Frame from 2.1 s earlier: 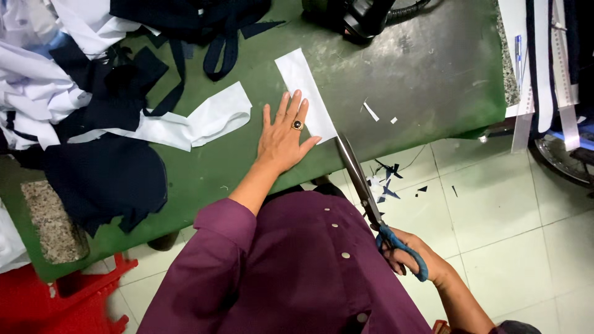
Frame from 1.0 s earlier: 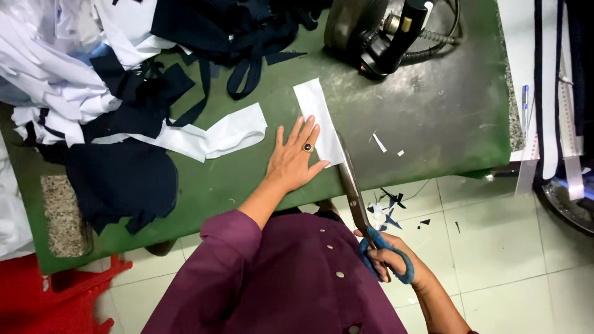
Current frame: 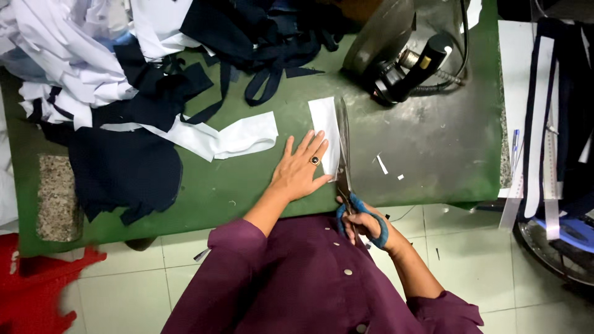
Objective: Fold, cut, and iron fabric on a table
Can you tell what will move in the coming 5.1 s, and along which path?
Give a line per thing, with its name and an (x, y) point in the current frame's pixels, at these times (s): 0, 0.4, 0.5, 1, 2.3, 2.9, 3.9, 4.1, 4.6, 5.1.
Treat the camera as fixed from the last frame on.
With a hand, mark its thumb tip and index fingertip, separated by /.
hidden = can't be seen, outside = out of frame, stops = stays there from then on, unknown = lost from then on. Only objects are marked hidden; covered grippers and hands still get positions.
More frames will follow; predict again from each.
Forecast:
large blue-handled scissors: (343, 178) (343, 172) (344, 171) (443, 195) (473, 126) (471, 136) stops
white rectangular fabric strip: (326, 132) (326, 132) (326, 132) (326, 132) (324, 140) (257, 159) (279, 158) (307, 118) (375, 133) (375, 133)
large navy fabric remnant: (125, 173) (125, 173) (125, 173) (125, 173) (125, 173) (125, 173) (125, 173) (125, 173) (125, 173) (90, 175)
left hand: (332, 177)/(327, 142) (332, 178)/(327, 142) (334, 177)/(327, 142) (335, 176)/(326, 145) (319, 115)/(307, 96) (240, 165)/(239, 157) (266, 173)/(271, 160) (242, 180)/(242, 175) (178, 192)/(168, 183) (143, 190)/(142, 195)
right hand: (349, 217)/(339, 212) (348, 206)/(350, 215) (348, 208)/(351, 216) (425, 219)/(429, 228) (451, 166)/(469, 149) (287, 125)/(303, 98) (312, 169)/(321, 167) (331, 129)/(343, 129) (239, 156)/(231, 131) (250, 111)/(241, 78)

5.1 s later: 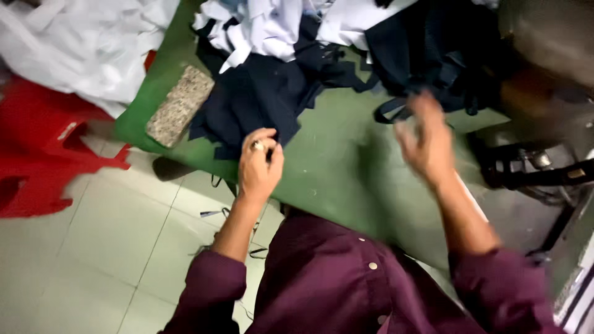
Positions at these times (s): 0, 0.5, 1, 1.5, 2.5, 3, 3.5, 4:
large navy fabric remnant: (249, 109) (287, 119) (292, 111) (292, 111) (292, 111) (281, 102) (336, 101) (304, 106)
rounded navy fabric piece: hidden (380, 187) (382, 200) (395, 200) (391, 215) (417, 193) (494, 72) (391, 199)
left hand: (280, 145)/(276, 149) (447, 229)/(437, 217) (328, 189)/(330, 177) (335, 182)/(330, 177) (353, 180)/(349, 179) (363, 136)/(362, 124) unknown
right hand: (399, 130)/(414, 101) (461, 218)/(478, 203) (421, 234)/(425, 236) (452, 220)/(466, 222) (436, 244)/(440, 248) (482, 213)/(490, 228) (580, 121)/(590, 156) (427, 237)/(435, 246)

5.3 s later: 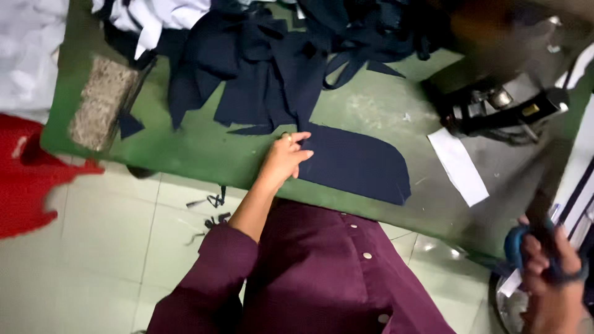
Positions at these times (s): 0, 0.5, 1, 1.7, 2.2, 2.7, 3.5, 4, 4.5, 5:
large blue-handled scissors: (541, 223) (389, 198) (394, 191) (365, 205) (248, 225) (241, 189) (485, 250) (546, 198) (540, 198) (550, 204)
large navy fabric remnant: (249, 79) (249, 79) (249, 79) (237, 70) (236, 68) (235, 67) (202, 52) stops
rounded navy fabric piece: (355, 163) (349, 161) (348, 164) (348, 162) (350, 162) (350, 162) (350, 162) (354, 160) (369, 169) (345, 212)
left hand: (310, 152)/(308, 136) (303, 173)/(305, 172) (315, 124)/(325, 115) (286, 129)/(289, 127) (275, 130)/(271, 132) (276, 135)/(277, 133) (264, 137)/(271, 130) (310, 179)/(313, 167) (339, 196)/(338, 191) (310, 201)/(311, 198)
right hand: (553, 231)/(521, 221) (422, 231)/(423, 233) (426, 215)/(415, 201) (382, 241)/(390, 245) (263, 275)/(264, 272) (255, 219)/(264, 207) (446, 255)/(449, 265) (503, 207)/(523, 221) (490, 216)/(512, 213) (366, 229)/(366, 217)

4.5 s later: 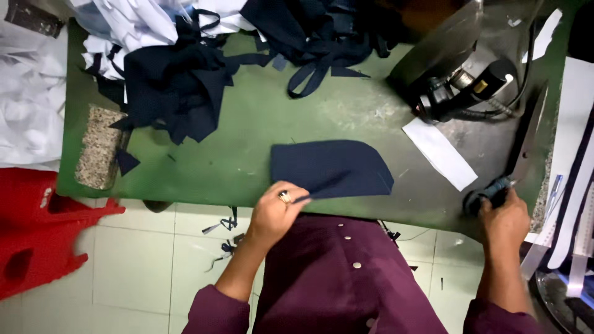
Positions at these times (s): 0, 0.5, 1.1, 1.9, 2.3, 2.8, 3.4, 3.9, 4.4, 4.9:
large blue-handled scissors: (515, 172) (483, 175) stops
white rectangular fabric strip: (440, 154) (440, 154) (440, 154) (436, 146) (433, 161) (329, 171) (328, 171) (320, 167) (309, 167) (313, 175)
rounded navy fabric piece: (331, 170) (304, 215) (311, 145) (308, 171) stops
left hand: (309, 200)/(307, 196) (274, 208)/(277, 206) (279, 148)/(260, 121) (297, 187)/(294, 171) (309, 205)/(304, 181) (320, 176)/(325, 174) (320, 179)/(318, 161) (324, 182)/(324, 165) (313, 185)/(312, 171) (315, 190)/(314, 175)
right hand: (480, 200)/(502, 192) (345, 228)/(344, 217) (365, 161)/(377, 158) (448, 159)/(467, 152) (433, 175)/(443, 171) (337, 168)/(342, 167) (343, 167)/(344, 168) (316, 189)/(325, 170) (314, 192)/(316, 179) (325, 191)/(328, 181)

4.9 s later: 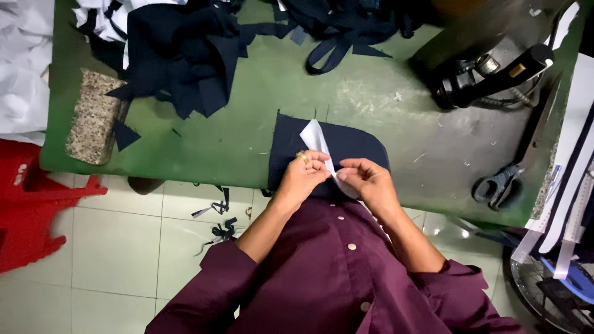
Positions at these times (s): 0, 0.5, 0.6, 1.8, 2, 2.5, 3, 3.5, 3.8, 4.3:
white rectangular fabric strip: (327, 158) (321, 168) (313, 168) (348, 157) (339, 183) (320, 161) (313, 180) (316, 141) (316, 137) (318, 135)
left hand: (329, 174)/(329, 158) (312, 176)/(314, 148) (302, 173)/(304, 143) (283, 139)/(283, 118) (343, 188)/(349, 158) (299, 150)/(300, 142) (301, 164)/(311, 160) (291, 132)/(280, 110) (287, 126)/(280, 116) (294, 129)/(286, 106)
right hand: (341, 175)/(343, 165) (349, 168)/(344, 169) (350, 166)/(344, 168) (357, 164)/(356, 168) (350, 184)/(347, 189) (362, 149)/(347, 159) (320, 187)/(310, 158) (349, 144)/(354, 143) (354, 138)/(361, 142) (353, 136)/(364, 142)

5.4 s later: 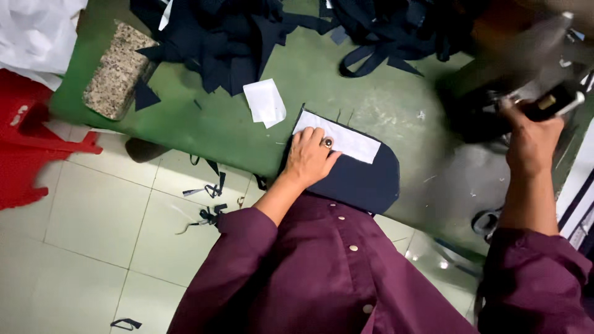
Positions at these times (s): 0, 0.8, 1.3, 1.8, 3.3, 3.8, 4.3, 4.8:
steam iron with black handle: (520, 93) (338, 150) (365, 151) (402, 167) (420, 150) (411, 149) (380, 176) (373, 172)
left hand: (340, 154)/(326, 147) (305, 169)/(293, 144) (314, 173)/(295, 140) (331, 169)/(324, 132) (356, 171)/(357, 157) (395, 178)/(390, 164) (308, 154)/(295, 127) (315, 136)/(308, 107)
right hand: (504, 102)/(516, 105) (328, 149)/(341, 135) (364, 155)/(382, 139) (389, 155)/(413, 155) (415, 123)/(430, 145) (405, 122)/(418, 141) (368, 159)/(392, 163) (361, 159)/(387, 158)

